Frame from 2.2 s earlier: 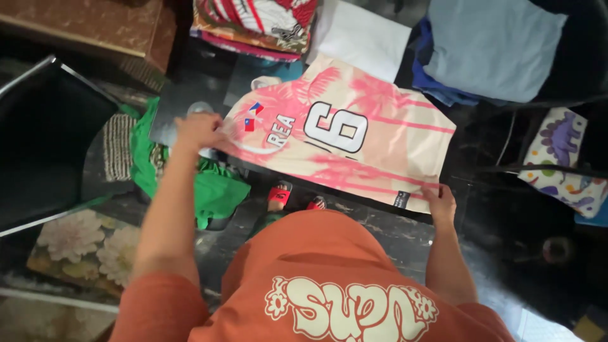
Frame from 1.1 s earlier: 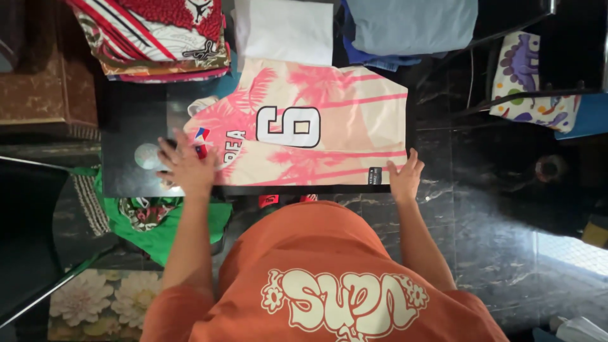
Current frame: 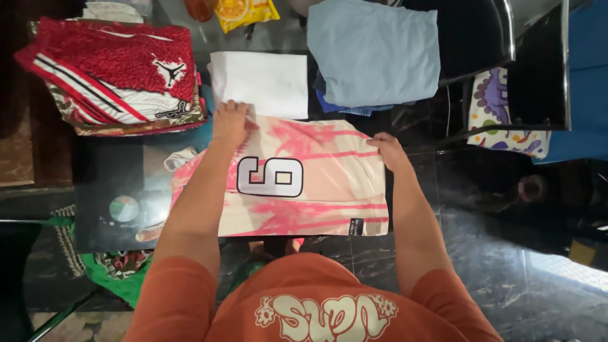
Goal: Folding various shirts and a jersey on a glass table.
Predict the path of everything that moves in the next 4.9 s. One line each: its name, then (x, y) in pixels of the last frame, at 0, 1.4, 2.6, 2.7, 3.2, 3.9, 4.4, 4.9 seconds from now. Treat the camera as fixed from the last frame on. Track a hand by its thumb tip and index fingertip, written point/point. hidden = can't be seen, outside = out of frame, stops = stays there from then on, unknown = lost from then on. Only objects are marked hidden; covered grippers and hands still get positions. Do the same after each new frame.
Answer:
pink and cream basketball jersey: (285, 179) (282, 167) (276, 165) (278, 165) (250, 196) (255, 231) (253, 224) (239, 228)
left hand: (248, 125)/(246, 107) (235, 141)/(239, 132) (225, 170)/(230, 157) (227, 168)/(232, 156) (196, 214)/(178, 185) (138, 216)/(128, 205) (131, 183)/(128, 179) (175, 201)/(157, 181)
right hand: (369, 139)/(374, 140) (392, 138)/(386, 131) (383, 165)/(387, 157) (384, 163)/(387, 156) (324, 172)/(336, 154) (221, 228)/(212, 204) (222, 232)/(211, 211) (254, 218)/(246, 203)

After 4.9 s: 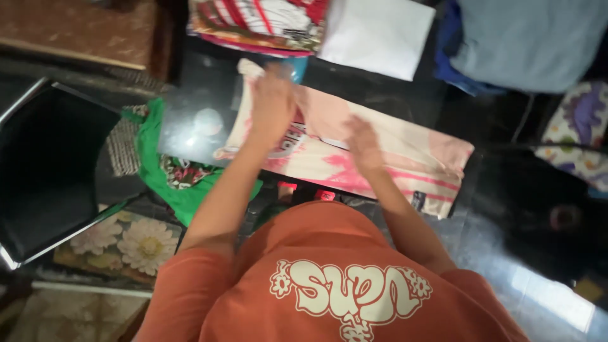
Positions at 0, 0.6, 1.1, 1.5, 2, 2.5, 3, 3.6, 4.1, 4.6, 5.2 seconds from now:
pink and cream basketball jersey: (340, 144) (350, 138) (352, 139) (362, 149) (333, 139) (325, 140) (313, 132) (320, 140) (321, 135) (318, 125) (315, 126)
left hand: (293, 97)/(288, 70) (354, 154)/(357, 125) (369, 156)/(370, 128) (367, 161)/(371, 134) (273, 161)/(273, 149) (271, 152)/(266, 140) (258, 138)/(250, 129) (290, 86)/(291, 83) (278, 86)/(266, 76) (253, 133)/(247, 128) (281, 151)/(285, 137)
right hand: (351, 142)/(351, 124) (450, 155)/(462, 161) (475, 166)/(473, 163) (474, 166)/(481, 145) (318, 109)/(317, 98) (300, 103)/(304, 84) (348, 100)/(351, 99) (373, 129)/(373, 122) (377, 128)/(382, 120) (338, 179)/(341, 169) (367, 161)/(373, 157)

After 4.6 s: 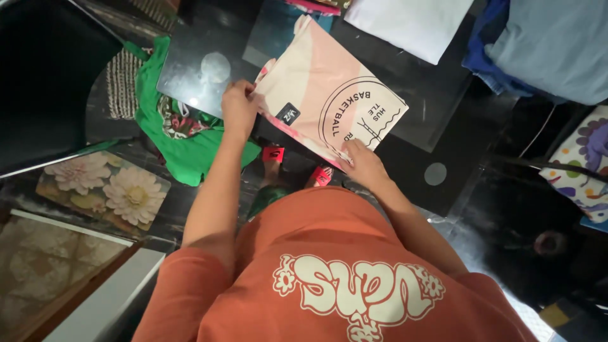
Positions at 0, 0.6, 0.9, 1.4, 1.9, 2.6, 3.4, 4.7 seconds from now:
pink and cream basketball jersey: (328, 98) (324, 98) (318, 100) (332, 108) (318, 111) (314, 118) (318, 117) (348, 108)
left hand: (257, 95)/(251, 88) (284, 119)/(291, 103) (345, 185)/(359, 164) (355, 182)/(363, 174) (279, 138)/(276, 125) (281, 128)/(272, 116) (298, 102)/(285, 70) (316, 98)/(321, 84)
right hand: (339, 159)/(344, 150) (371, 146)/(378, 144) (387, 113)/(391, 112) (415, 113)/(411, 115) (344, 58)/(337, 59) (354, 101)/(373, 90) (340, 114)/(344, 104) (372, 124)/(375, 110)

